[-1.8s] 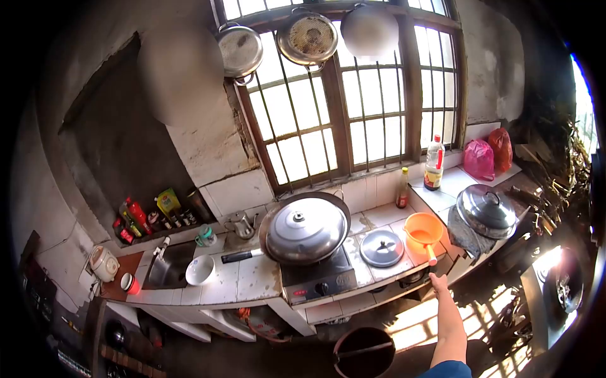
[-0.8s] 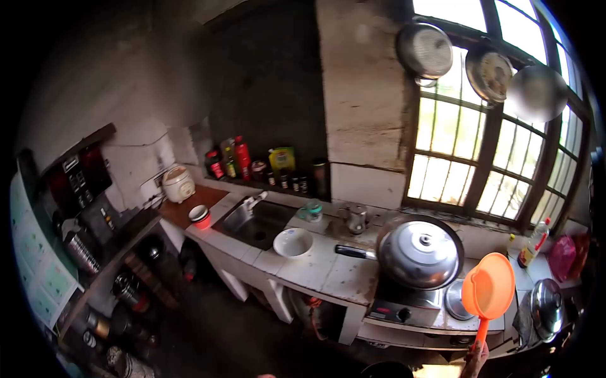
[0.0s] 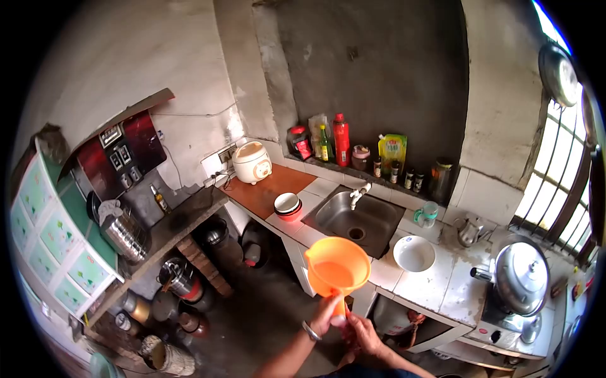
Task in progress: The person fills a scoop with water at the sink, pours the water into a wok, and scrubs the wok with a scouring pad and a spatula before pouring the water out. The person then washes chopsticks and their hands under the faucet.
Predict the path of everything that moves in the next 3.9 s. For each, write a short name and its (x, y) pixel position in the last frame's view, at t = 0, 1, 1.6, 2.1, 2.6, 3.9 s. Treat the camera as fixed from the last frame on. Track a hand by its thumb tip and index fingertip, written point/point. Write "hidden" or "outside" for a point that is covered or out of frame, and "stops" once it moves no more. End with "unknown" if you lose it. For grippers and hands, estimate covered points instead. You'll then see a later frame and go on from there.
orange plastic water scoop: (337, 266) (344, 210) stops
left hand: (340, 295)/(344, 299) (342, 221)/(344, 226) (333, 226)/(333, 231) (331, 222)/(327, 222) (331, 224)/(329, 224) (333, 223)/(333, 227)
right hand: (352, 318)/(341, 320) (350, 191)/(358, 190) (353, 192)/(351, 188) (350, 188)/(355, 191) (352, 190)/(355, 190) (351, 188)/(354, 187)

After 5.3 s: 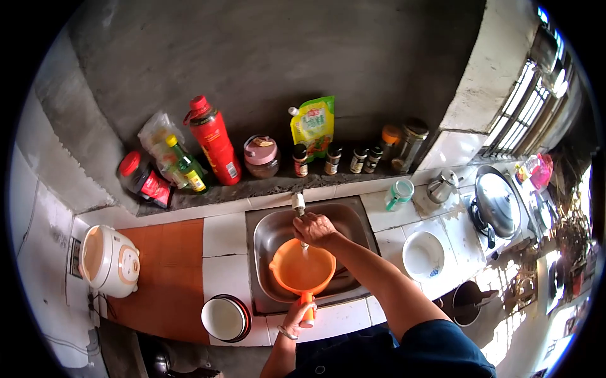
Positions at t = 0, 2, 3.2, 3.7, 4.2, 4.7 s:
orange plastic water scoop: (303, 267) (518, 348) (561, 320) (572, 292) (571, 273) (568, 271)
left hand: (314, 303)/(314, 299) (493, 376)/(493, 372) (557, 325)/(554, 326) (568, 299)/(566, 299) (568, 279)/(566, 279) (565, 276)/(564, 276)
right hand: (298, 229)/(303, 226) outside outside (526, 357)/(524, 357) (531, 351)/(530, 351) (543, 337)/(541, 337)

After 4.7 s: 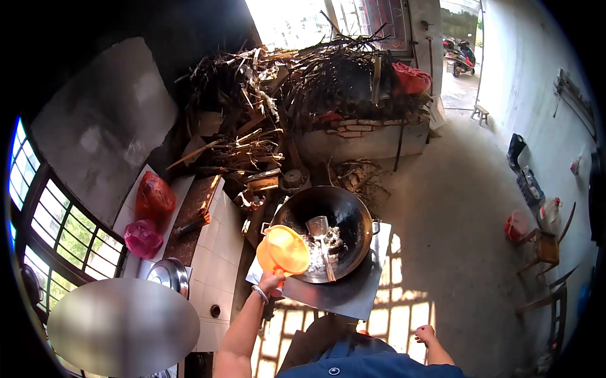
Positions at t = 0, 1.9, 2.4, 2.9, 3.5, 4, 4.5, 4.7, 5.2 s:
orange plastic water scoop: (283, 252) hidden (154, 349) stops
metal spatula with dark handle: (323, 242) (323, 242) (323, 242) (319, 249) (314, 257) (303, 261) (305, 262) stops
steel wool scouring pad: (333, 240) (333, 240) (333, 240) (333, 240) (333, 240) (328, 237) (317, 239) (316, 249) (312, 249)

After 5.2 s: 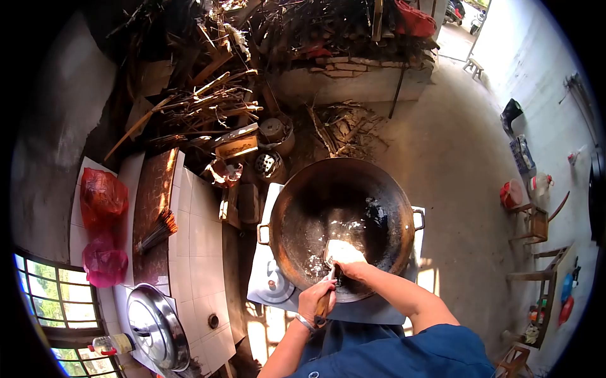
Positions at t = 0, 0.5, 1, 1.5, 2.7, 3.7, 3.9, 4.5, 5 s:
metal spatula with dark handle: (330, 273) (335, 274) (340, 275) (327, 281) (327, 280) (329, 273) (331, 270) (275, 282) (267, 284)
steel wool scouring pad: (333, 251) (345, 241) (337, 251) (357, 237) (338, 273) (351, 240) (347, 245) (347, 278) (319, 220)
left hand: (332, 290)/(332, 288) (340, 293)/(338, 287) (343, 290)/(353, 288) (316, 328)/(311, 315) (309, 299)/(309, 294) (303, 300)/(304, 294) (303, 302)/(303, 295) (265, 332)/(258, 316) (263, 334)/(254, 320)
right hand: (334, 255)/(334, 252) (340, 247)/(339, 245) (339, 254)/(337, 252) (362, 243)/(356, 233) (346, 269)/(342, 267) (356, 243)/(349, 239) (355, 244)/(346, 240) (356, 284)/(350, 281) (325, 224)/(326, 222)

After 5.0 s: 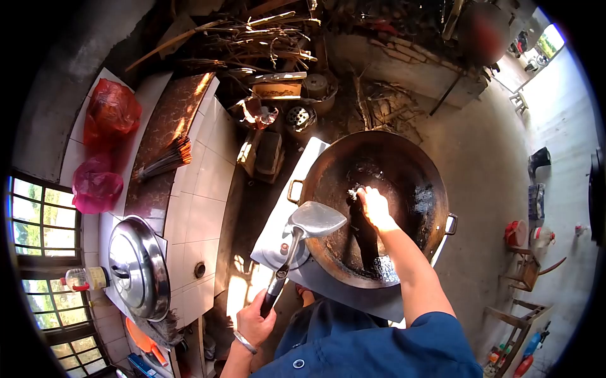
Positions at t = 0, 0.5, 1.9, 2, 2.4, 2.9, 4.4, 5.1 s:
metal spatula with dark handle: (293, 251) (276, 249) (256, 245) (256, 244) (276, 242) (293, 243) (273, 258) (255, 253)
steel wool scouring pad: (357, 193) (335, 249) (363, 160) (381, 167) (386, 171) (385, 242) (395, 232) (366, 214)
left hand: (272, 309)/(265, 290) (260, 311)/(254, 293) (253, 310)/(245, 289) (254, 310)/(246, 289) (272, 309)/(260, 288) (283, 306)/(276, 289) (260, 322)/(255, 310) (249, 311)/(243, 302)
right hand: (362, 198)/(363, 196) (341, 257)/(339, 249) (364, 170)/(364, 166) (384, 176)/(384, 171) (396, 177)/(395, 177) (394, 245)/(392, 240) (399, 241)/(398, 236) (370, 218)/(369, 213)

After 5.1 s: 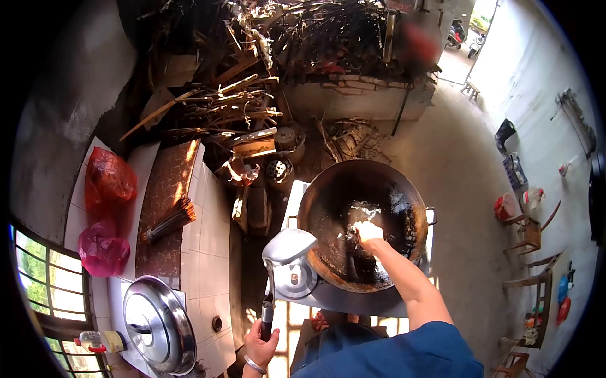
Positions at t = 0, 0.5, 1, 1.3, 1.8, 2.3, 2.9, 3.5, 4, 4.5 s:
large black two-handled wok: (362, 226) (362, 226) (362, 226) (362, 226) (362, 226) (372, 235) (428, 280) outside outside hidden
metal spatula with dark handle: (272, 278) (288, 211) (282, 196) (276, 187) (283, 185) (287, 187) (406, 178) (518, 338) outside hidden
steel wool scouring pad: (355, 230) (409, 224) (370, 234) (409, 220) (424, 210) (441, 212) (485, 310) outside hidden hidden
left hand: (277, 330)/(270, 324) (286, 261)/(283, 260) (287, 241)/(284, 240) (286, 231)/(280, 229) (293, 225)/(290, 224) (296, 226)/(294, 228) (387, 232)/(382, 233) (492, 355)/(491, 354) outside unknown
right hand: (360, 232)/(358, 229) (410, 222)/(408, 220) (373, 235)/(371, 232) (412, 223)/(412, 217) (429, 213)/(433, 209) (444, 216)/(449, 213) (487, 311)/(489, 311) outside unknown

